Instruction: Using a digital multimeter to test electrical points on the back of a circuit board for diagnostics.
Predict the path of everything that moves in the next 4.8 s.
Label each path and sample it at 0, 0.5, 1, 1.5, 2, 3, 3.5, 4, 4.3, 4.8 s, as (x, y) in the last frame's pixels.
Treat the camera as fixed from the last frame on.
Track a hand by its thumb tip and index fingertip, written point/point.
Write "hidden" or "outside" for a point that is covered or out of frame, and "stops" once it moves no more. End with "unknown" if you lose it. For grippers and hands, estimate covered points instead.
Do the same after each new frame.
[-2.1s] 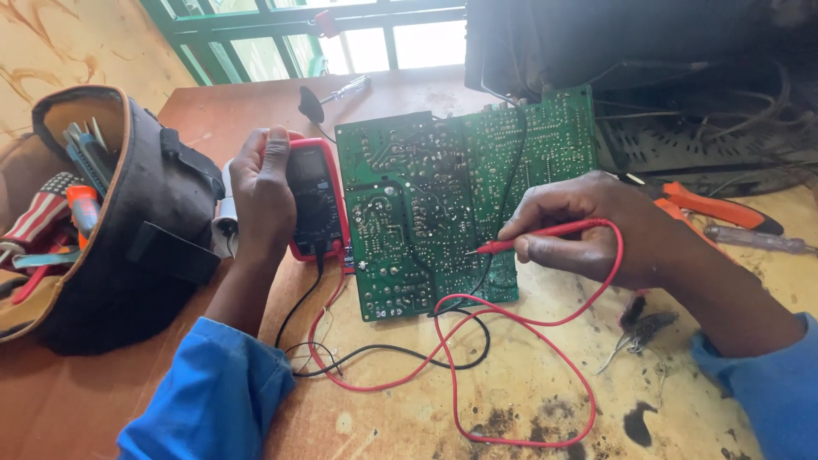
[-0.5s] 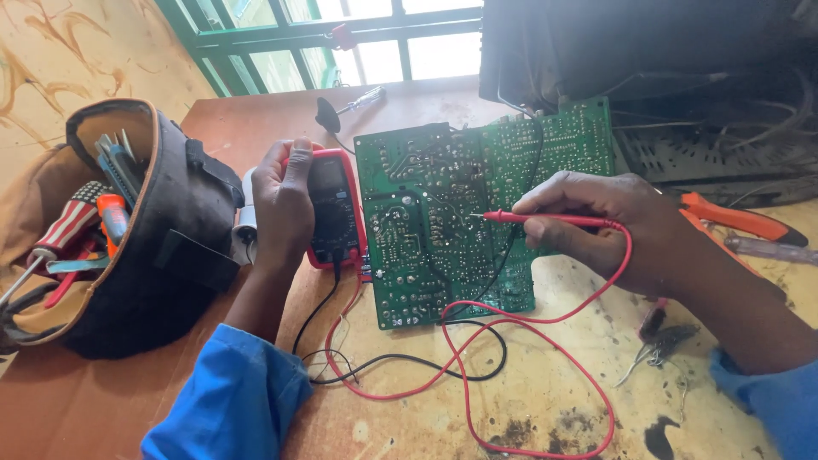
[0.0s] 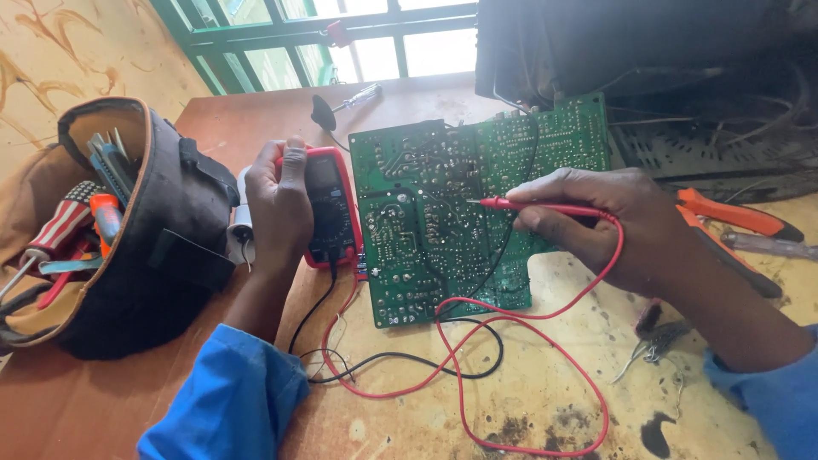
red multimeter test probe: (534, 207) (535, 194) (550, 180) (547, 178) (544, 181) (541, 185) (528, 193) (464, 206) (435, 201) (435, 225)
red digital multimeter: (326, 206) (326, 207) (326, 207) (326, 206) (325, 207) (322, 208) (317, 208) (305, 209) stops
left hand: (295, 139)/(312, 166) (295, 139)/(310, 168) (295, 138)/(312, 168) (295, 138)/(312, 167) (296, 139)/(312, 166) (295, 140)/(311, 165) (294, 139)/(312, 166) (296, 139)/(317, 154) (298, 139)/(318, 156) (296, 138)/(317, 149)
right hand: (525, 218)/(508, 204) (524, 211)/(512, 183) (542, 191)/(525, 171) (541, 192)/(523, 166) (537, 191)/(518, 166) (534, 197)/(518, 170) (521, 207)/(504, 172) (437, 217)/(430, 205) (407, 205)/(406, 209) (412, 231)/(401, 219)

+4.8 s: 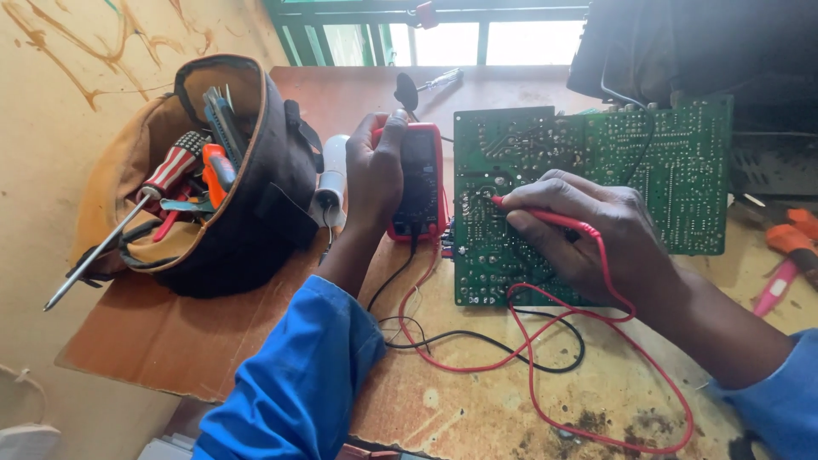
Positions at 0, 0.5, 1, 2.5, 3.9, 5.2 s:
red multimeter test probe: (539, 213) (536, 219) (535, 219) (538, 222) (538, 224) (643, 159)
red digital multimeter: (417, 180) (428, 183) (436, 213) (397, 174) stops
left hand: (397, 113)/(412, 127) (416, 126)/(426, 126) (434, 135)/(443, 124) (449, 149)/(465, 112) (472, 153)/(490, 117) (523, 129)/(546, 119)
right hand: (515, 216)/(503, 203) (511, 221)/(502, 210) (510, 223)/(499, 210) (514, 229)/(501, 210) (510, 228)/(500, 210) (612, 151)/(602, 143)

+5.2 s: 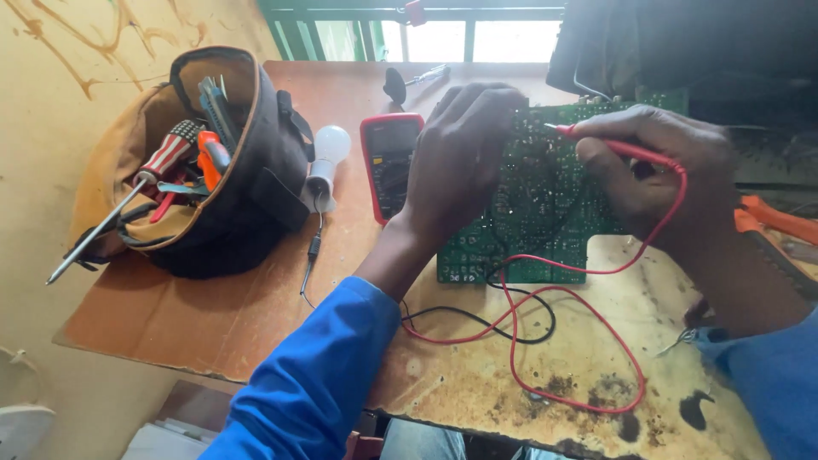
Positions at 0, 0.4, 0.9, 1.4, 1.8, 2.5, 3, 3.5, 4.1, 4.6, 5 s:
red multimeter test probe: (610, 146) (642, 137) (621, 153) (620, 153) (646, 133) (649, 157) (639, 171) (635, 172) (632, 173) stops
left hand: (501, 117)/(522, 109) (527, 113)/(540, 102) (528, 115)/(519, 116) (525, 110)/(530, 115) (519, 109)/(520, 128) (498, 118)/(528, 109) (495, 127)/(525, 116) (496, 120)/(526, 117) (498, 120)/(524, 118) (502, 113)/(523, 115) (508, 112)/(526, 110)
right hand: (583, 139)/(574, 132) (616, 132)/(600, 127) (597, 152)/(584, 136) (596, 151)/(584, 134) (616, 134)/(613, 121) (617, 157)/(605, 144) (606, 166)/(599, 154) (604, 168)/(597, 155) stops

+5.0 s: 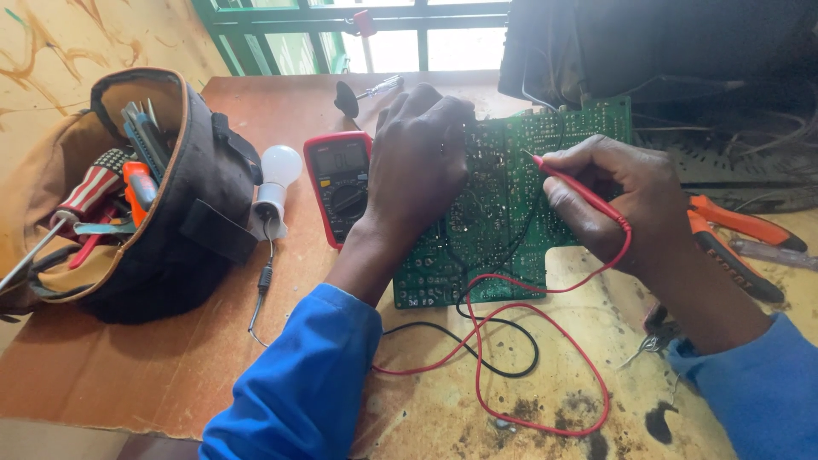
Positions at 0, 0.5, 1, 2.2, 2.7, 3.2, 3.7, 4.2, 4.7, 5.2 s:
red multimeter test probe: (575, 187) (576, 188) (576, 187) (576, 186) (588, 184) (585, 189) (588, 187) (588, 189) (593, 185) (593, 179)
left hand: (451, 126)/(470, 124) (453, 132)/(467, 126) (457, 131)/(461, 135) (456, 144)/(474, 115) (454, 136)/(477, 112) (484, 155)/(478, 120) (488, 162)/(478, 119) (491, 151)/(478, 127) (436, 134)/(454, 134) (427, 131)/(454, 110)

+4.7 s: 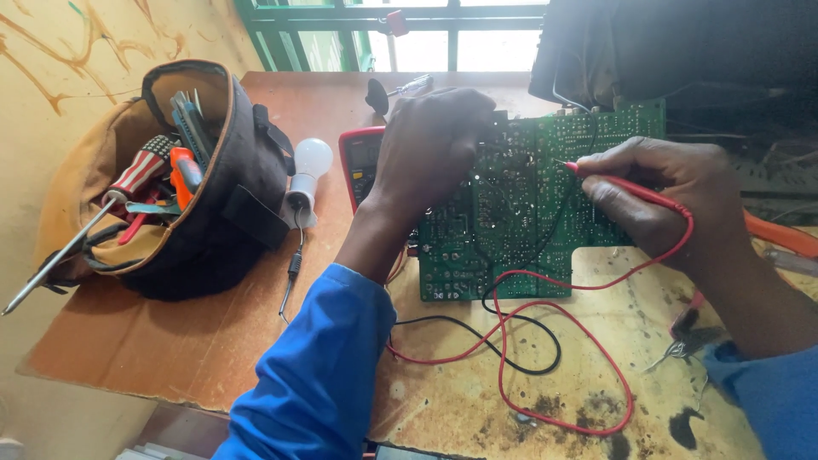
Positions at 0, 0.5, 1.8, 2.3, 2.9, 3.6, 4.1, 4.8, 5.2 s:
red multimeter test probe: (624, 187) (624, 181) (627, 179) (701, 126) (703, 128) (635, 155) (603, 179) (610, 181) (601, 187)
black multimeter test probe: hidden hidden hidden hidden (590, 87) (473, 129) (497, 188) (503, 196) (505, 197)
left hand: (468, 132)/(485, 132) (459, 128)/(486, 108) (460, 131)/(479, 132) (546, 89)/(562, 96) (624, 71)/(616, 75) (544, 128)/(543, 121) (530, 170)/(533, 160) (536, 176)/(538, 164) (537, 179)/(538, 163)
right hand: (586, 183)/(577, 167) (586, 181)/(583, 168) (598, 179)/(587, 167) (679, 114)/(677, 102) (683, 114)/(683, 102) (603, 153)/(596, 136) (582, 178)/(578, 165) (588, 183)/(582, 168) (578, 190)/(579, 182)

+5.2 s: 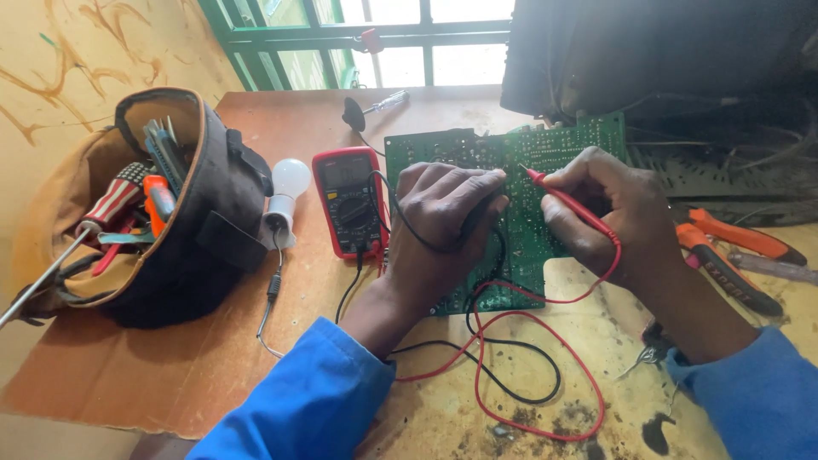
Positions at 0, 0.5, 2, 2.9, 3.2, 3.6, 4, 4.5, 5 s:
right hand: (546, 205)/(548, 197) (546, 206)/(549, 196) (543, 206)/(544, 196) (556, 201)/(558, 197) (546, 204)/(553, 203) (545, 205)/(545, 203) (542, 205)/(546, 201) (547, 193)/(550, 182) (548, 185)/(552, 186)

